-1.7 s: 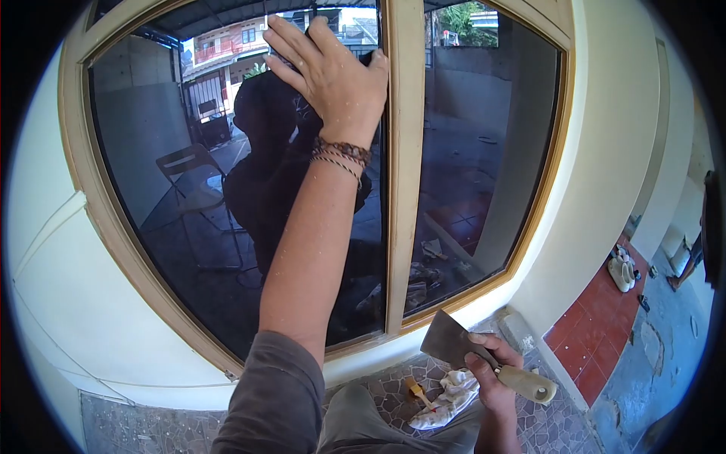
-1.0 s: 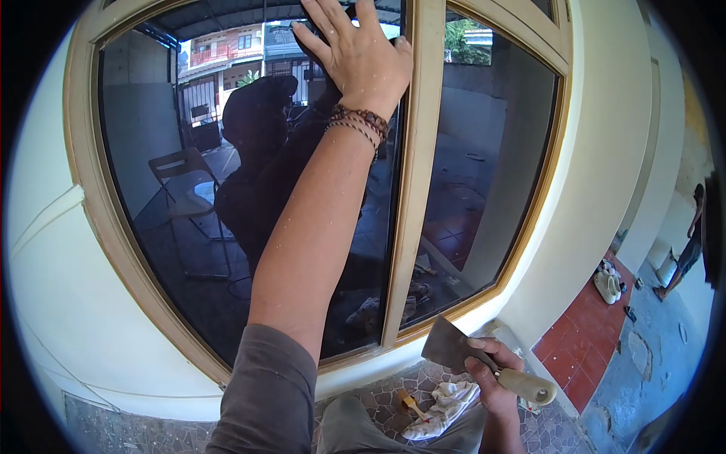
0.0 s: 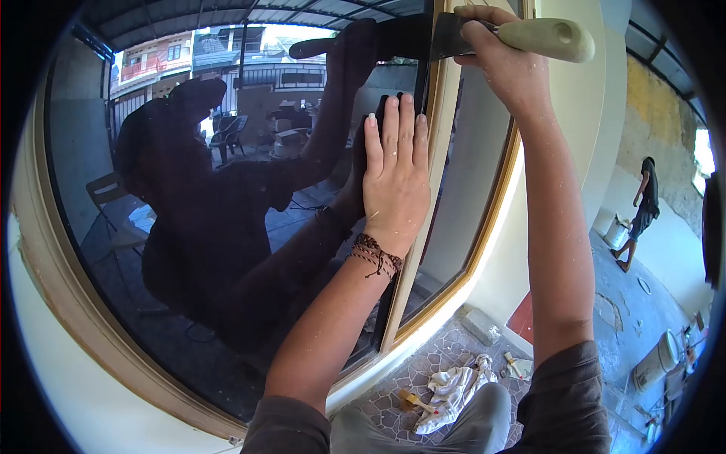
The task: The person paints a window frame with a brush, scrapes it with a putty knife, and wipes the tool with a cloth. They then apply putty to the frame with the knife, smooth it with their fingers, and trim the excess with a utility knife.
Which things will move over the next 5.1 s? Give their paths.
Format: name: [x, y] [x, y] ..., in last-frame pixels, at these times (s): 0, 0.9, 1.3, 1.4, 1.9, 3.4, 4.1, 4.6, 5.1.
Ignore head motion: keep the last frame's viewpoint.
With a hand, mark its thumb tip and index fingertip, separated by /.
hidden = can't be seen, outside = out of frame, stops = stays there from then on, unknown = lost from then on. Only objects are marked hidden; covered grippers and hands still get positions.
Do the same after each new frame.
putty knife with cream handle: [499, 35] [491, 68] [484, 106] [480, 119] [464, 185] [418, 312] [495, 148] [489, 56] [484, 60]
left hand: [419, 159]/[418, 121] [406, 214]/[411, 177] [403, 247]/[407, 210] [401, 254]/[406, 216] [395, 277]/[402, 240] [381, 332]/[384, 305] [423, 246]/[414, 198] [425, 239]/[412, 185] [423, 240]/[413, 191]
right hand: [470, 25]/[459, 18] [453, 59]/[448, 47] [449, 98]/[446, 85] [447, 110]/[444, 96] [438, 171]/[435, 153] [412, 290]/[407, 276] [464, 129]/[461, 107] [455, 48]/[450, 36] [446, 58]/[442, 48]

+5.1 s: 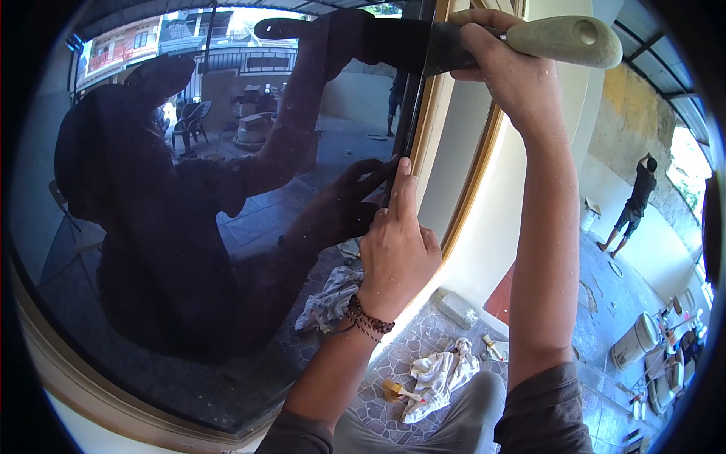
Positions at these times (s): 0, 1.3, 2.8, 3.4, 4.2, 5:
putty knife with cream handle: [506, 37] [439, 199] [381, 315] [369, 341] [365, 362] [364, 368]
left hand: [418, 230]/[409, 176] [387, 307]/[380, 264] [368, 338]/[351, 310] [371, 337]/[358, 310] [373, 362]/[363, 336] [352, 351]/[357, 340]
right hand: [466, 28]/[457, 19] [411, 186]/[410, 166] [376, 289]/[382, 266] [367, 317]/[376, 293] [363, 341]/[369, 321] [359, 357]/[364, 337]

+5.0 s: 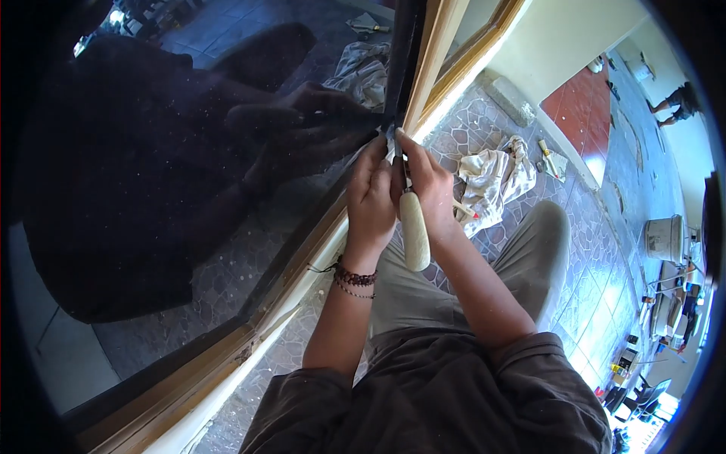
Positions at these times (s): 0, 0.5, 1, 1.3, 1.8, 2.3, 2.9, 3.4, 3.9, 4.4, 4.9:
putty knife with cream handle: [408, 191] [411, 192] [414, 190] [410, 200] [410, 195] [416, 188] [452, 182] [497, 229] [547, 238] [553, 229] [548, 226]
left hand: [384, 162]/[390, 138] [396, 162]/[400, 135] [397, 159]/[396, 134] [395, 165]/[394, 139] [394, 158]/[395, 134] [391, 160]/[393, 142] [393, 153]/[390, 147] [421, 128]/[399, 116] [403, 120]/[400, 119] [405, 122]/[400, 123] [402, 125]/[392, 122]
right hand: [397, 169]/[403, 133] [402, 170]/[404, 132] [401, 171]/[406, 131] [400, 177]/[404, 139] [401, 172]/[404, 135] [400, 171]/[403, 142] [428, 175]/[426, 155] [477, 227]/[473, 205] [528, 236]/[523, 214] [536, 227]/[530, 206] [530, 223]/[524, 203]

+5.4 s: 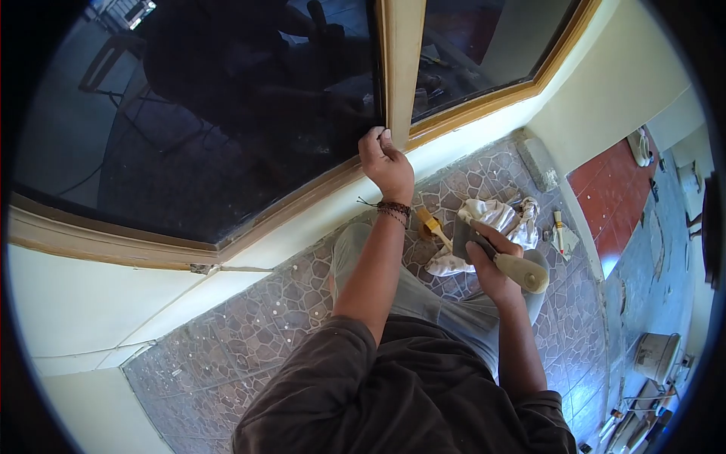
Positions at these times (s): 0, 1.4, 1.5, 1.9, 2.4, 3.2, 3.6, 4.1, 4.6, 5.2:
putty knife with cream handle: [496, 257] [379, 166] [384, 159] [400, 102] [390, 110] [414, 133] [398, 127] [397, 124] [406, 130] [472, 190]
left hand: [384, 132]/[381, 126] [373, 112]/[371, 139] [366, 118]/[381, 129] [383, 168]/[376, 144] [391, 165]/[384, 159] [390, 182]/[386, 181] [385, 171]/[384, 165] [390, 172]/[388, 172] [386, 185]/[384, 179] [386, 147]/[383, 147]
right hand: [473, 245]/[474, 223] [371, 154]/[376, 135] [373, 149]/[378, 132] [378, 116]/[392, 116] [372, 116]/[392, 122] [387, 137]/[403, 137] [375, 130]/[389, 133] [374, 133]/[392, 137] [383, 137]/[398, 143] [442, 188]/[448, 193]

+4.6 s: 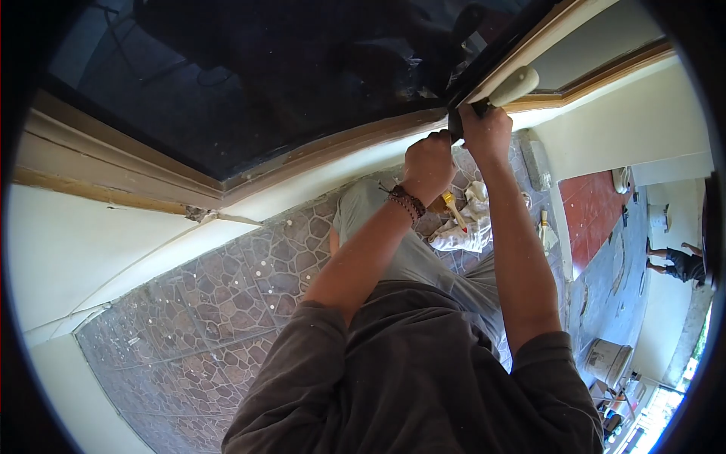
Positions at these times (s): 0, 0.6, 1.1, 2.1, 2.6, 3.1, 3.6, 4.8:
putty knife with cream handle: [487, 103] [530, 176] [543, 181] [590, 179] [594, 138] [468, 122] [469, 104] [482, 94]
left hand: [447, 149]/[445, 143] [456, 112]/[454, 111] [490, 108]/[479, 95] [499, 96]/[498, 89] [493, 122]/[494, 104] [499, 122]/[487, 90] [470, 113]/[468, 83] [486, 98]/[483, 78]
right hand: [464, 102]/[471, 113] [506, 167]/[506, 172] [521, 169]/[519, 175] [575, 146]/[574, 140] [582, 94]/[578, 83] [461, 131]/[484, 88] [493, 83]/[513, 86] [501, 84]/[510, 81]

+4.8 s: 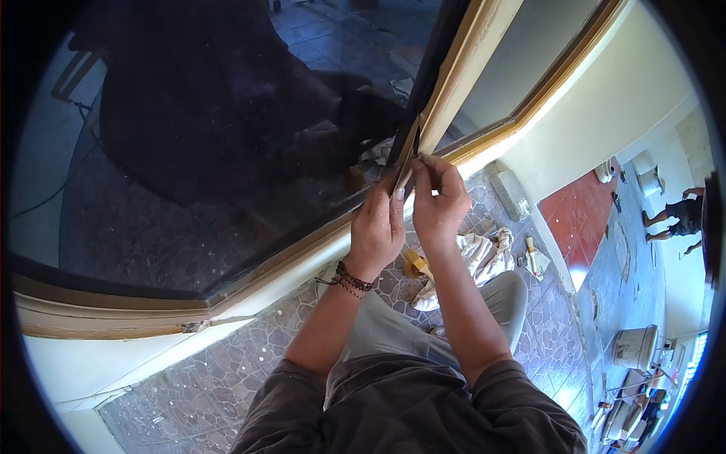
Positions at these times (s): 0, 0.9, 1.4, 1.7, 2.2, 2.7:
putty knife with cream handle: [396, 191] [387, 180] [383, 175] stops
thin black strip of tape: [415, 153] [431, 174] [426, 163] [431, 160] [421, 163] [434, 159]
left hand: [401, 193]/[394, 172] [402, 178]/[396, 162] [399, 169]/[396, 159] stops
right hand: [420, 166]/[430, 158] [432, 173]/[428, 171] [429, 172]/[425, 169] [439, 174]/[433, 174] [429, 180]/[421, 179] [442, 178]/[438, 183]

